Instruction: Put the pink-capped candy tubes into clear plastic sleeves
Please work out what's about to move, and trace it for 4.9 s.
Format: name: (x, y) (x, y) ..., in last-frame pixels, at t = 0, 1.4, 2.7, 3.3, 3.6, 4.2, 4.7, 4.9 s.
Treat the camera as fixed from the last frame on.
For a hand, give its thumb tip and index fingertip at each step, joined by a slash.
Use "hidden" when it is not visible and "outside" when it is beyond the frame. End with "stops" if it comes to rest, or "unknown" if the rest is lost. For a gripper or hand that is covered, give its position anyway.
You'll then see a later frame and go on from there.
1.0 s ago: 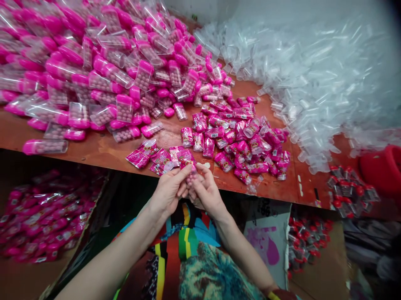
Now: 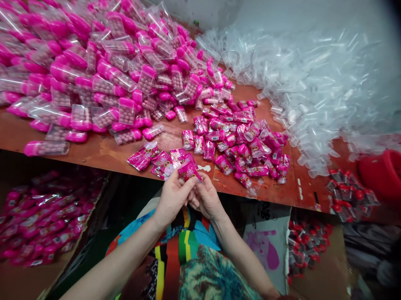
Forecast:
small pink-capped candy tube: (181, 114) (181, 114) (181, 114) (181, 114) (178, 113) (184, 136) (195, 172) (193, 173)
pink printed plastic sleeve: hidden (188, 163) (187, 168) (176, 162) (162, 152) (157, 151) (175, 161) (177, 161)
left hand: (198, 175)/(193, 174) (184, 172)/(183, 168) (193, 171)/(181, 185) (177, 161)/(172, 173) (166, 151)/(159, 166) (160, 151)/(156, 164) (176, 162)/(173, 173) (178, 163)/(175, 175)
right hand: (199, 183)/(196, 175) (220, 145)/(212, 139) (197, 169)/(201, 162) (185, 164)/(180, 161) (181, 121)/(179, 121) (185, 136)/(185, 131) (198, 173)/(197, 172) (196, 176)/(196, 175)

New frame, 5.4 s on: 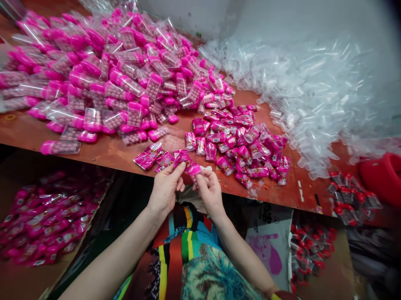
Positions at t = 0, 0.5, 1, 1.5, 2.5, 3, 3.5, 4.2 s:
pink printed plastic sleeve: (184, 159) (183, 162) (186, 161) (195, 167) (194, 171) (193, 166) (191, 167) (196, 173)
left hand: (188, 163)/(181, 174) (188, 162)/(180, 175) (193, 167)/(187, 178) (199, 171)/(199, 182) (189, 164)/(185, 170) (198, 170)/(194, 182) (199, 172)/(195, 186) (203, 181)/(200, 193)
right hand: (199, 175)/(198, 174) (206, 179)/(205, 178) (203, 179)/(201, 180) (196, 186)/(202, 172) (206, 179)/(203, 174) (205, 180)/(200, 172) (200, 182)/(200, 169) (200, 183)/(196, 171)

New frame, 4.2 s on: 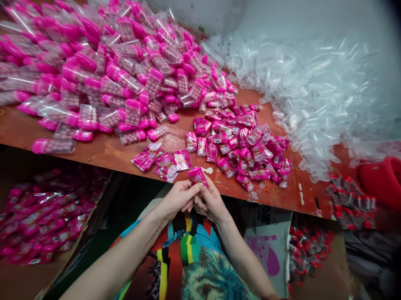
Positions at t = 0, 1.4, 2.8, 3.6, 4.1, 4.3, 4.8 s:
small pink-capped candy tube: (157, 133) (157, 133) (158, 137) (194, 175) (194, 182) stops
pink printed plastic sleeve: hidden (184, 157) (171, 162) (179, 171) (185, 171) stops
left hand: (204, 184)/(200, 197) (188, 165)/(185, 172) (173, 163)/(171, 179) (178, 167)/(175, 177) (191, 172)/(186, 185) (195, 175)/(193, 187) (195, 174)/(192, 185)
right hand: (201, 186)/(196, 173) (192, 166)/(192, 155) (162, 141)/(159, 130) (191, 181)/(194, 171) (191, 189)/(196, 171) (192, 190)/(197, 171) (196, 189)/(197, 171)

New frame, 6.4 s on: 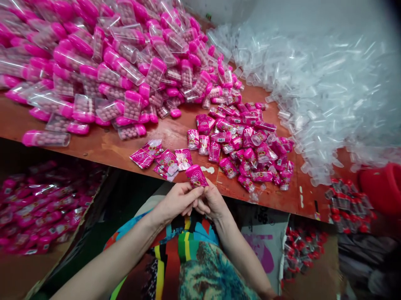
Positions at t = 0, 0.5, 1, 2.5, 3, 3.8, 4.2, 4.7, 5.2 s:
small pink-capped candy tube: hidden hidden hidden (213, 183) (209, 178) (203, 182) (202, 183) (200, 186) (198, 182)
pink printed plastic sleeve: hidden (177, 158) (178, 160) (194, 179) (190, 175) (192, 174) (190, 165) (191, 169) (190, 169)
left hand: (205, 188)/(197, 204) (180, 171)/(184, 165) (169, 169)/(172, 161) (199, 179)/(190, 193) (194, 173)/(189, 187) (192, 169)/(187, 180) (196, 173)/(192, 182) (202, 181)/(197, 190) (200, 178)/(198, 190)
right hand: (205, 186)/(192, 182) (245, 147)/(236, 139) (169, 117)/(170, 111) (199, 179)/(199, 180) (196, 170)/(198, 181) (203, 184)/(207, 172) (200, 186)/(207, 175) (193, 193)/(200, 171) (204, 186)/(204, 169)

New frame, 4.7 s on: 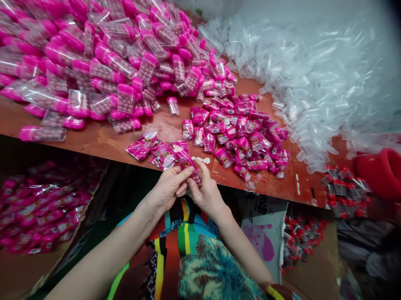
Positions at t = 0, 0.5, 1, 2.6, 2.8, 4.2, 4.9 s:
small pink-capped candy tube: (195, 174) (193, 171) (192, 161) (181, 142) hidden hidden hidden
pink printed plastic sleeve: (185, 158) (184, 158) (187, 154) (181, 141) hidden hidden hidden
left hand: (196, 168)/(191, 178) (194, 166)/(193, 178) (194, 159)/(188, 173) (193, 141)/(189, 132) (221, 131)/(214, 103) (171, 147)/(162, 160) (177, 138)/(172, 150)
right hand: (188, 181)/(195, 160) (198, 173)/(199, 160) (194, 167)/(196, 154) (192, 156)/(187, 166) (201, 144)/(193, 147) (186, 149)/(185, 143) (192, 150)/(187, 146)

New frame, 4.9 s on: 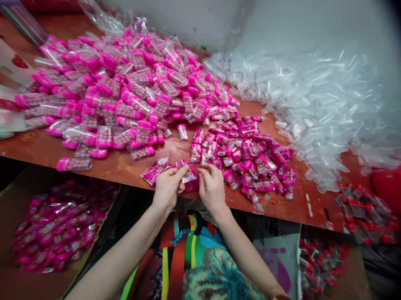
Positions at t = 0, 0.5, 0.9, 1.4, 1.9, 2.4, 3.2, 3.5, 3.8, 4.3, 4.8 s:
small pink-capped candy tube: (182, 132) (182, 132) (181, 132) (193, 151) (194, 176) (204, 176) (200, 181) (200, 184) (199, 179) (197, 177) (196, 177)
pink printed plastic sleeve: (189, 174) (190, 162) (171, 144) (167, 152) (182, 161) (188, 170) (192, 168) (193, 169) (195, 169) (194, 172) (193, 174)
left hand: (189, 166)/(184, 176) (190, 158)/(189, 169) (172, 139)/(167, 151) (165, 147)/(162, 155) (187, 162)/(184, 171) (191, 165)/(186, 172) (202, 177)/(201, 188) (203, 178)/(200, 190) (205, 179)/(201, 190) (203, 177)/(198, 191) (204, 181)/(203, 195)
right hand: (202, 175)/(198, 171) (194, 160)/(197, 154) (184, 132)/(183, 132) (195, 147)/(193, 140) (198, 180)/(199, 169) (208, 181)/(210, 171) (203, 188)/(207, 173) (205, 183)/(203, 173) (203, 185)/(203, 173) (203, 186)/(203, 175) (201, 186)/(201, 177)

